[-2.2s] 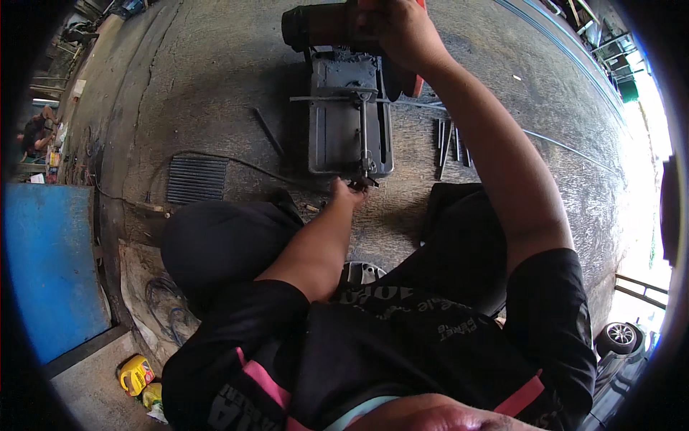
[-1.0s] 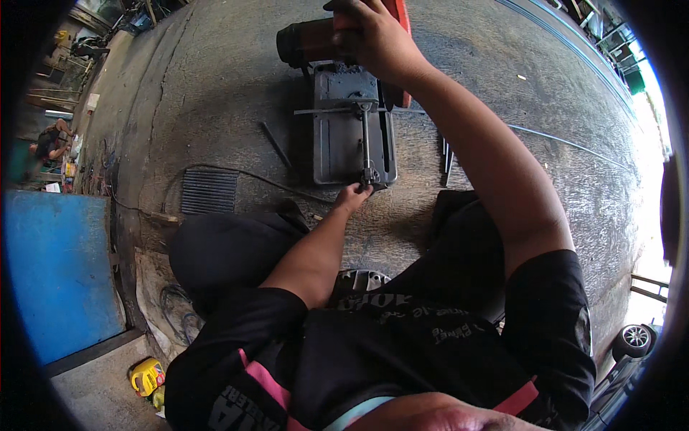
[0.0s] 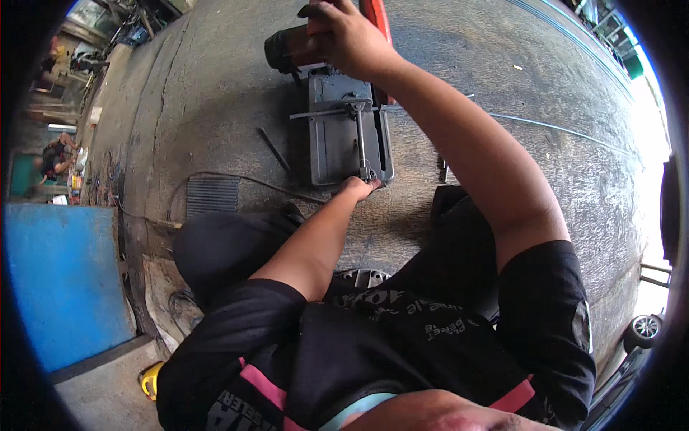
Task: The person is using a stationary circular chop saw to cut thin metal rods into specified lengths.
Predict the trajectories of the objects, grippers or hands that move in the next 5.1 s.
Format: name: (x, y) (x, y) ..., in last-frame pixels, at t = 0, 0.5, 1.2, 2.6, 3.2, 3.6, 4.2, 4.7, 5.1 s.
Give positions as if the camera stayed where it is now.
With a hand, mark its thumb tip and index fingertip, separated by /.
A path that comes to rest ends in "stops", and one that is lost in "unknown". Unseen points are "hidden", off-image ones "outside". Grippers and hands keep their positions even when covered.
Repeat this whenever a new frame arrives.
red chop saw head: (336, 45) (330, 49) (341, 85) (342, 69) (343, 56) (342, 67) (343, 78) (345, 86) (345, 88)
left hand: (380, 182)/(357, 187) (345, 171)/(327, 175) (339, 69)/(349, 88) (357, 41)/(347, 53) (353, 17)/(348, 28) (358, 44)/(354, 50) (360, 64)/(356, 70) (360, 101)/(354, 113) (361, 106)/(354, 118)
right hand: (315, 42)/(298, 26) (333, 65)/(322, 31) (341, 161)/(334, 138) (376, 40)/(388, 25) (370, 23)/(388, 16) (373, 39)/(389, 33) (373, 53)/(391, 43) (375, 80)/(394, 67) (377, 86)/(393, 80)

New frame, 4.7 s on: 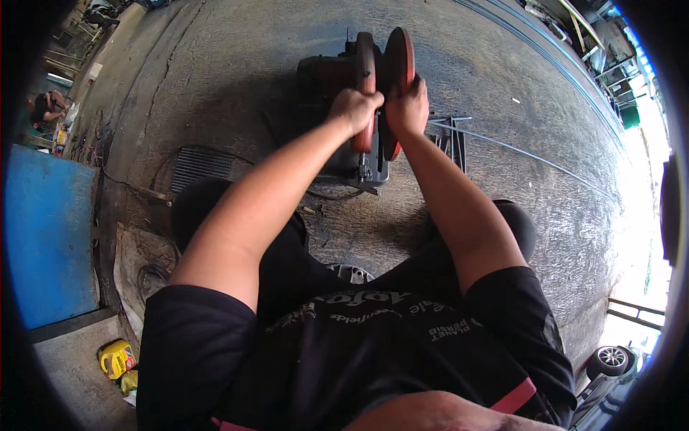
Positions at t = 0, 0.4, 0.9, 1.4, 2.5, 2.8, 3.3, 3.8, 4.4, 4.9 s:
left hand: (380, 100)/(370, 111) (379, 106)/(369, 115) (380, 105)/(370, 119) (378, 106)/(371, 116) (379, 112)/(369, 117) (380, 114)/(372, 120) (379, 117)/(368, 122) (379, 127)/(371, 123) stops
right hand: (396, 85)/(414, 77) (397, 91)/(411, 89) (396, 95)/(406, 96) (396, 96)/(409, 95) (395, 98)/(407, 97) (394, 101)/(408, 97) (395, 102)/(408, 98) (392, 113)/(407, 107) stops

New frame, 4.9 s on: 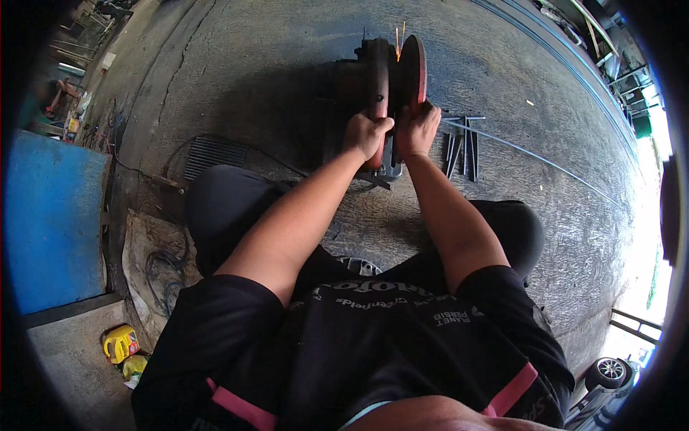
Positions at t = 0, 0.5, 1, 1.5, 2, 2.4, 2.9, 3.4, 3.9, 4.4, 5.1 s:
red chop saw head: (380, 92) (382, 78) (395, 36) (393, 30) (401, 20) (398, 24) (387, 29) stops
left hand: (392, 121)/(383, 118) (397, 92)/(389, 103) outside/(407, 9) outside outside outside (394, 141)/(384, 128) (376, 194)/(365, 172) (382, 195)/(364, 173) (379, 202)/(383, 186) (377, 220)/(384, 191)
right hand: (407, 109)/(424, 101) (413, 84)/(428, 81) (424, 10)/(428, 4) (413, 0)/outside outside outside (419, 170)/(421, 171) (381, 184)/(395, 188) (381, 186)/(386, 182) (380, 176)/(386, 176) (406, 207)/(408, 208)

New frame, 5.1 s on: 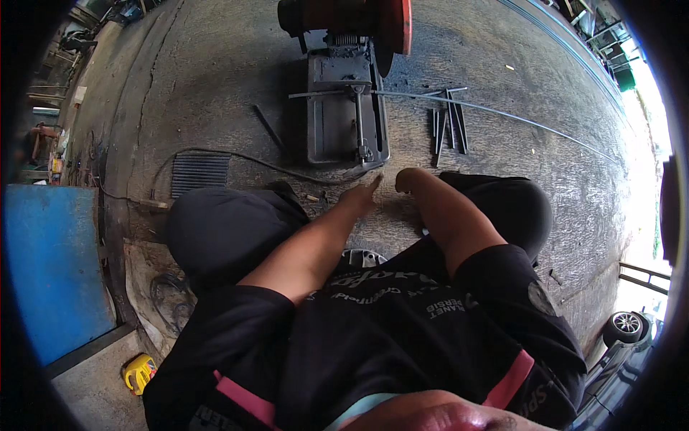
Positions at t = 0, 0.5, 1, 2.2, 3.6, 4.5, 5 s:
left hand: (372, 207)/(374, 177) (370, 220)/(365, 211) (363, 226)/(353, 222) (374, 210)/(375, 185) (362, 206)/(363, 194) (356, 227)/(356, 218) (341, 227)/(335, 224)
right hand: (399, 190)/(401, 190) (396, 185)/(400, 185) (394, 184)/(399, 185) (394, 182)/(394, 182) (401, 185)/(403, 184) (394, 175)/(396, 176) (396, 172)/(396, 173)

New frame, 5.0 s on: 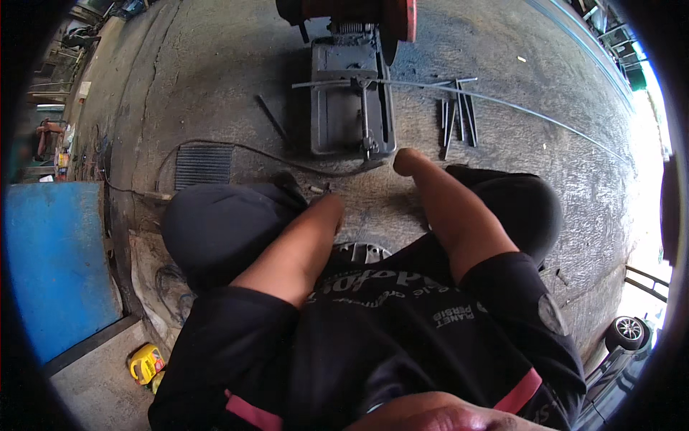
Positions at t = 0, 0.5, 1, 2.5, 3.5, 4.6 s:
short steel rod piece: (335, 82) (335, 82) (335, 82) (335, 82) (336, 90) (290, 74)
left hand: (345, 219)/(340, 216) (355, 200)/(354, 182) (352, 205)/(350, 196) (345, 182)/(338, 180) (308, 89)/(307, 101) (251, 74)/(260, 73)
right hand: (403, 164)/(403, 164) (400, 167)/(400, 165) (396, 164)/(399, 165) (376, 163)/(377, 163) (329, 90)/(326, 97) (303, 66)/(301, 79)

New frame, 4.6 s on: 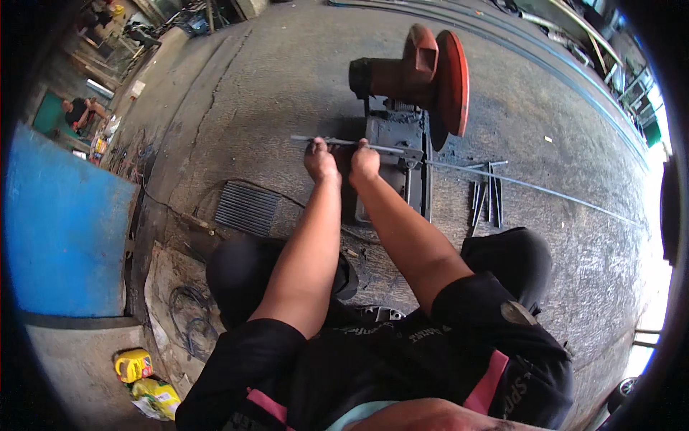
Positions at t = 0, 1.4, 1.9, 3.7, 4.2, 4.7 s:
short steel rod piece: (349, 143) (452, 92) (439, 93) (426, 85) (466, 104) (460, 178)
left hand: (316, 136)/(323, 137) (459, 51)/(474, 55) (448, 57)/(457, 59) (429, 41)/(444, 49) (458, 62)/(452, 62) (411, 20)/(410, 34)
right hand: (361, 138)/(357, 149) (455, 114)/(442, 115) (434, 118)/(430, 111) (428, 99)/(425, 97) (477, 104)/(458, 109) (468, 170)/(460, 172)

